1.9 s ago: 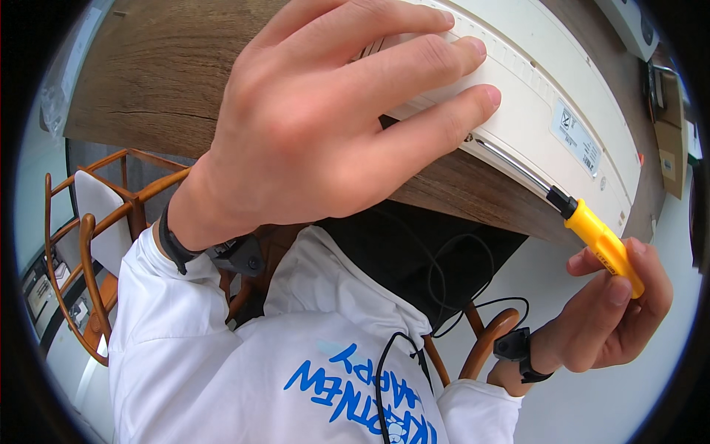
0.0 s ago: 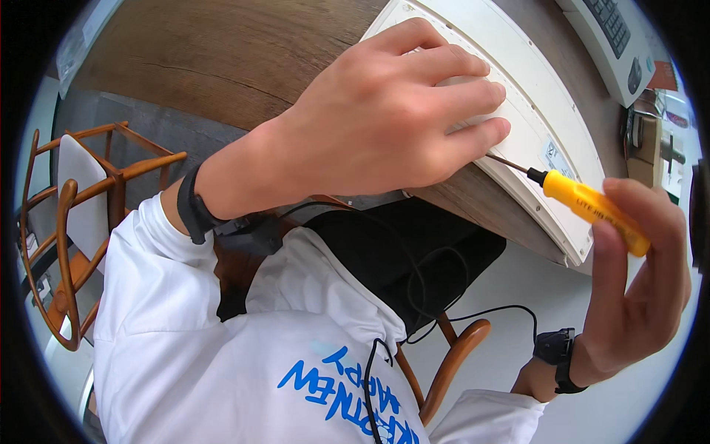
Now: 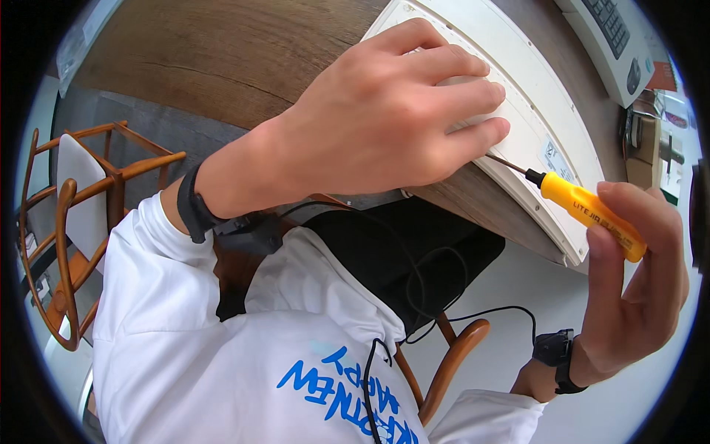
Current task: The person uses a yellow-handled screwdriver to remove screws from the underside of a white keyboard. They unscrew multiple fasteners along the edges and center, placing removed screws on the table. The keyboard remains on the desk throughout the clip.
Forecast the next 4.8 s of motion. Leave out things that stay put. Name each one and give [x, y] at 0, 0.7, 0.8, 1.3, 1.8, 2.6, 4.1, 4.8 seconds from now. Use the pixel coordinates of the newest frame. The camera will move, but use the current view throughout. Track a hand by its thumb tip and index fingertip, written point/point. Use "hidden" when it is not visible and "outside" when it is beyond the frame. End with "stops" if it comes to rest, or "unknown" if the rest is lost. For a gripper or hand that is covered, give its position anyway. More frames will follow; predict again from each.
yellow-handled screwdriver: [566, 194] [561, 175] [565, 171] [559, 182] [563, 178] [564, 166] [559, 181] [563, 176]
right hand: [605, 228]/[605, 199] [573, 193]/[594, 174] [576, 184]/[598, 168] [590, 182]/[576, 165] [576, 190]/[595, 165] [605, 177]/[610, 134] [590, 187]/[582, 179] [606, 177]/[577, 151]

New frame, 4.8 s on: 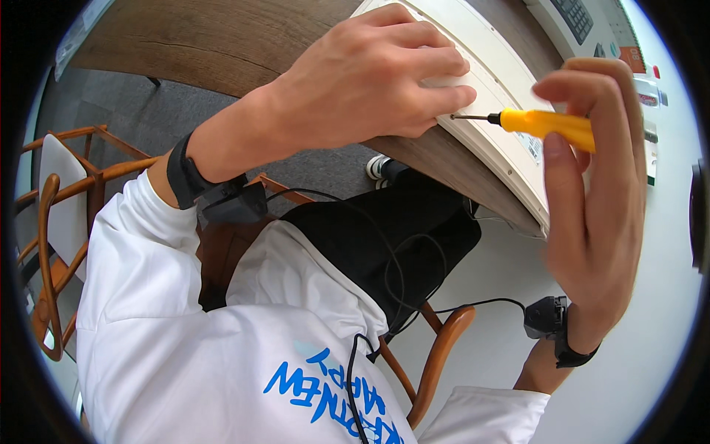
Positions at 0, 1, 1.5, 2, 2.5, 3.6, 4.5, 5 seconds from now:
left hand: [426, 104]/[464, 95] [427, 105]/[469, 95] [428, 104]/[464, 93] [442, 106]/[462, 87] stops
right hand: [566, 120]/[534, 97] [539, 123]/[545, 114] [535, 139]/[555, 121] [538, 129]/[541, 106] [517, 119]/[552, 103] [561, 124]/[546, 89] [538, 142]/[535, 111] [516, 122]/[530, 86]

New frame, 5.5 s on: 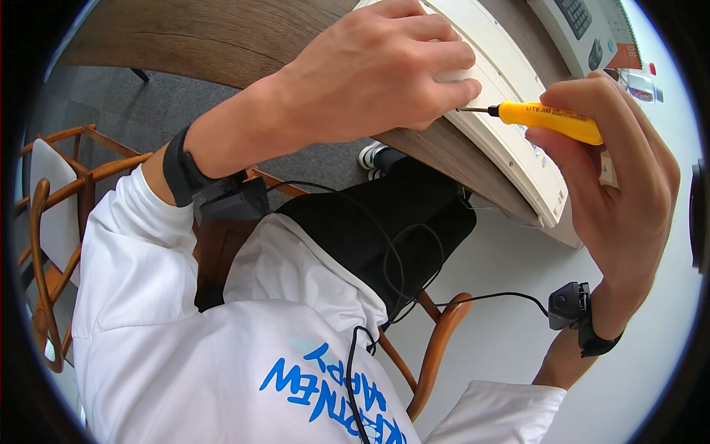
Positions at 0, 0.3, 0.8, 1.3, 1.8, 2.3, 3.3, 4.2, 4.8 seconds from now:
yellow-handled screwdriver: [526, 114] [524, 109] [529, 111] [527, 110] [529, 107] [528, 123] [527, 117] [590, 217] [566, 215]
left hand: [455, 88]/[473, 75] [447, 93]/[467, 78] [455, 93]/[471, 78] [449, 92]/[466, 77] [450, 94]/[468, 81] [447, 95]/[466, 81] [437, 93]/[468, 86] [425, 119]/[489, 105] [473, 137]/[511, 134]
right hand: [544, 137]/[550, 99] [533, 131]/[548, 101] [560, 120]/[547, 69] [586, 136]/[582, 94] [578, 130]/[577, 89] [588, 151]/[570, 111] [575, 133]/[565, 100] [611, 236]/[613, 225] [594, 242]/[596, 219]

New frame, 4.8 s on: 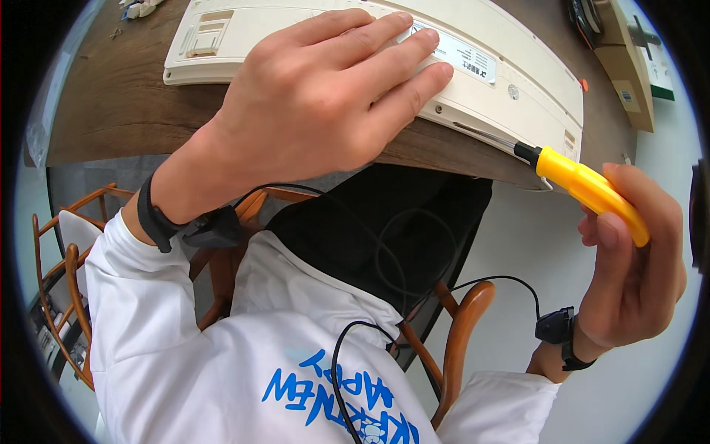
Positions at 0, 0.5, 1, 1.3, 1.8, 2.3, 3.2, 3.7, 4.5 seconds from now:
yellow-handled screwdriver: [559, 169] [553, 146] [545, 142] [549, 132] [539, 119] [538, 127] [539, 127] [535, 117] [534, 123]
left hand: [390, 95]/[437, 69] [420, 76]/[449, 52] [413, 81]/[434, 57] [422, 78]/[445, 52] [407, 88]/[440, 64] [416, 100]/[427, 80] [408, 92]/[442, 70] [406, 88]/[441, 68] [412, 95]/[446, 74]
right hand: [617, 209]/[614, 165] [618, 189]/[609, 138] [608, 180]/[600, 133] [600, 164]/[603, 128] [602, 148]/[598, 102] [598, 136]/[585, 103] [569, 115]/[574, 78] [568, 122]/[565, 99] [568, 120]/[566, 72]

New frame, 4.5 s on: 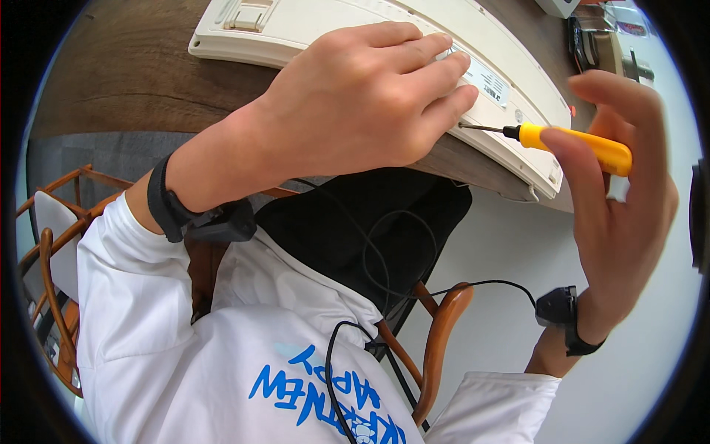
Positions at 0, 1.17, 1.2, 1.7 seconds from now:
yellow-handled screwdriver: [540, 138] [542, 145] [541, 147] [547, 151]
right hand: [569, 138]/[574, 100] [555, 144]/[566, 120] [558, 146]/[568, 123] [561, 161]/[571, 137]

